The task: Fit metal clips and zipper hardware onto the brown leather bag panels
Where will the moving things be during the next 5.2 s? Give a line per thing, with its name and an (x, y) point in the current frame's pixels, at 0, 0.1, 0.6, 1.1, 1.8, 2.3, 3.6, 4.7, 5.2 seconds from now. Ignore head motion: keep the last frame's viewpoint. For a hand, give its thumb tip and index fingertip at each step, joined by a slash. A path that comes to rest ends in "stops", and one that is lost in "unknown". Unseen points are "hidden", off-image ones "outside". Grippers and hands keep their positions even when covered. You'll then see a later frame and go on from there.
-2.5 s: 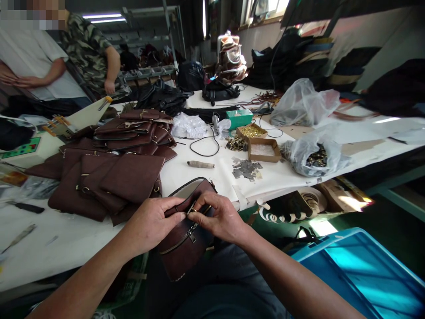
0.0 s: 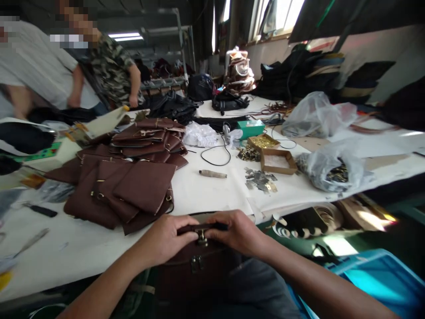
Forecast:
brown leather bag with pale lining: (196, 261) (196, 253) (190, 242) (168, 241) (189, 232) (182, 228) (177, 230) stops
brass clasp: (202, 237) (202, 230) (189, 226) (196, 306) hidden hidden hidden hidden hidden
small metal backing plate: hidden hidden hidden hidden hidden hidden (224, 208) (205, 235) (208, 237)
left hand: (198, 235)/(203, 233) (198, 230)/(203, 228) (183, 227)/(182, 220) (194, 295)/(199, 249) (217, 266)/(212, 258) (208, 258)/(211, 237) (207, 259)/(208, 239) stops
right hand: (207, 236)/(204, 232) (209, 231)/(204, 226) (187, 242)/(189, 222) (189, 256)/(182, 231) (220, 246)/(218, 240) (217, 247)/(216, 241) (226, 203)/(228, 205) (208, 230)/(203, 234) (211, 210)/(209, 207)

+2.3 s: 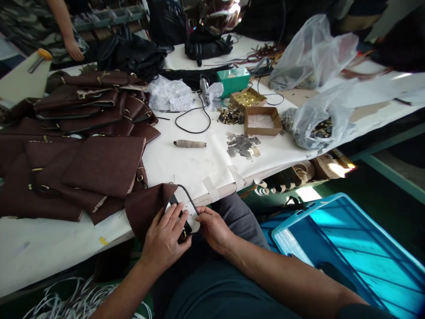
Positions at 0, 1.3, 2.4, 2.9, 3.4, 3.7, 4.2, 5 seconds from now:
small metal backing plate: hidden (201, 180) (183, 211) (187, 212) (187, 212) (187, 212) (186, 213) (185, 215)
tape-wrapped hand tool: (190, 144) (190, 144) (190, 144) (190, 144) (186, 151) (186, 183) (179, 199) (191, 206)
right hand: (196, 221)/(196, 214) (203, 176)/(206, 176) (186, 206)/(182, 210) (188, 185)/(186, 181) (179, 149)/(178, 145) (173, 168)/(174, 172) (152, 202)/(169, 207) (162, 211)/(174, 219)

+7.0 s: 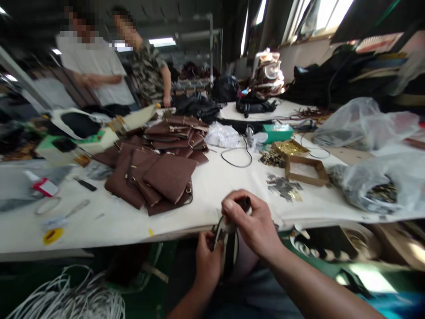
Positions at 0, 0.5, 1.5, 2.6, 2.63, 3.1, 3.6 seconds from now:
brown leather bag with pale lining: (236, 253) (232, 249) (231, 240) (231, 249) (232, 249) (232, 255) (226, 255)
small metal backing plate: hidden (217, 234) (218, 231) hidden hidden (218, 233) (214, 243)
tape-wrapped hand tool: (234, 213) (229, 215) (229, 208) (217, 219) (217, 219) (224, 213) (229, 202)
left hand: (223, 238)/(214, 239) (218, 235)/(209, 239) (219, 229)/(222, 243) (224, 233)/(224, 241) (224, 233)/(223, 241) (224, 236)/(224, 241) (215, 250)/(211, 247)
right hand: (220, 201)/(222, 210) (226, 203)/(228, 211) (230, 190)/(232, 201) (215, 203)/(224, 218) (215, 203)/(224, 218) (224, 198)/(228, 214) (247, 201)/(248, 201)

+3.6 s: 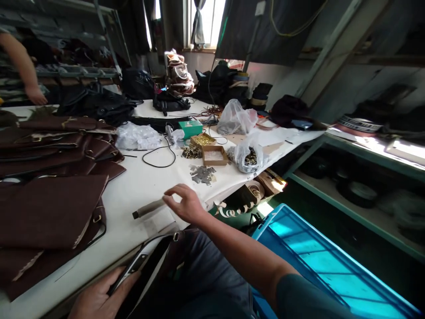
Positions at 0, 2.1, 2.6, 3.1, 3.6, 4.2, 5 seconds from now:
brown leather bag with pale lining: (156, 266) (164, 257) (156, 264) (157, 268) (156, 269) (161, 265) (160, 271)
small metal backing plate: (138, 263) (157, 237) (154, 246) hidden hidden hidden hidden
curled white tape strip: (232, 211) hidden (224, 206) (224, 217) stops
left hand: (139, 271)/(138, 268) (151, 246)/(156, 242) (153, 245)/(158, 236) (152, 248)/(158, 239) (154, 248)/(159, 238) (160, 245)/(161, 244) (165, 247)/(160, 249)

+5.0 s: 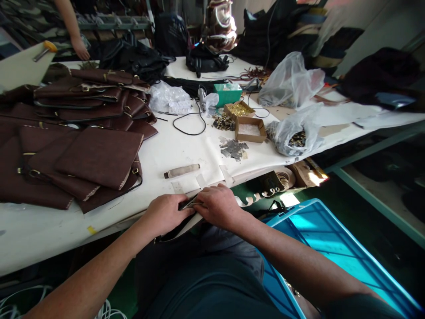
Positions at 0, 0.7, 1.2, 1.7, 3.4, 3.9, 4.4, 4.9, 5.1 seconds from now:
brown leather bag with pale lining: (186, 226) (196, 228) (199, 233) (210, 228) hidden hidden hidden hidden hidden
tape-wrapped hand tool: (182, 171) (182, 171) (182, 171) (182, 171) (182, 171) (182, 171) (178, 169) (210, 151) (211, 148)
curled white tape strip: (254, 198) (251, 200) (250, 192) hidden (256, 189) stops
flat brown leather bag panel: (100, 156) (100, 156) (100, 156) (100, 156) hidden hidden (125, 192) (148, 190) (159, 186)
rectangular metal lock plate: hidden hidden hidden hidden hidden (214, 119) (213, 126) (211, 134) (210, 139)
left hand: (192, 208)/(187, 209) (196, 211)/(194, 217) (191, 214)/(186, 221) (199, 212)/(189, 221) unknown
right hand: (196, 205)/(202, 206) (202, 214)/(207, 214) (252, 183)/(252, 191) unknown

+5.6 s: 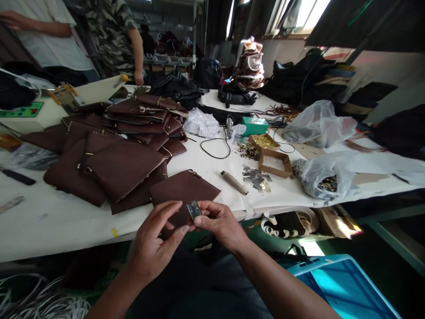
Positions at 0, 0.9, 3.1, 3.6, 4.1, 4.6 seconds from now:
rectangular metal lock plate: (194, 210) (191, 219) hidden hidden hidden hidden
brass clasp: hidden hidden (243, 158) (186, 214) (180, 219) (186, 218)
left hand: (181, 223)/(181, 202) (190, 229)/(190, 203) unknown
right hand: (194, 219)/(189, 209) (198, 219)/(190, 227) (240, 162)/(243, 154) (179, 222)/(183, 208) (188, 231)/(189, 217) (195, 220)/(196, 216)

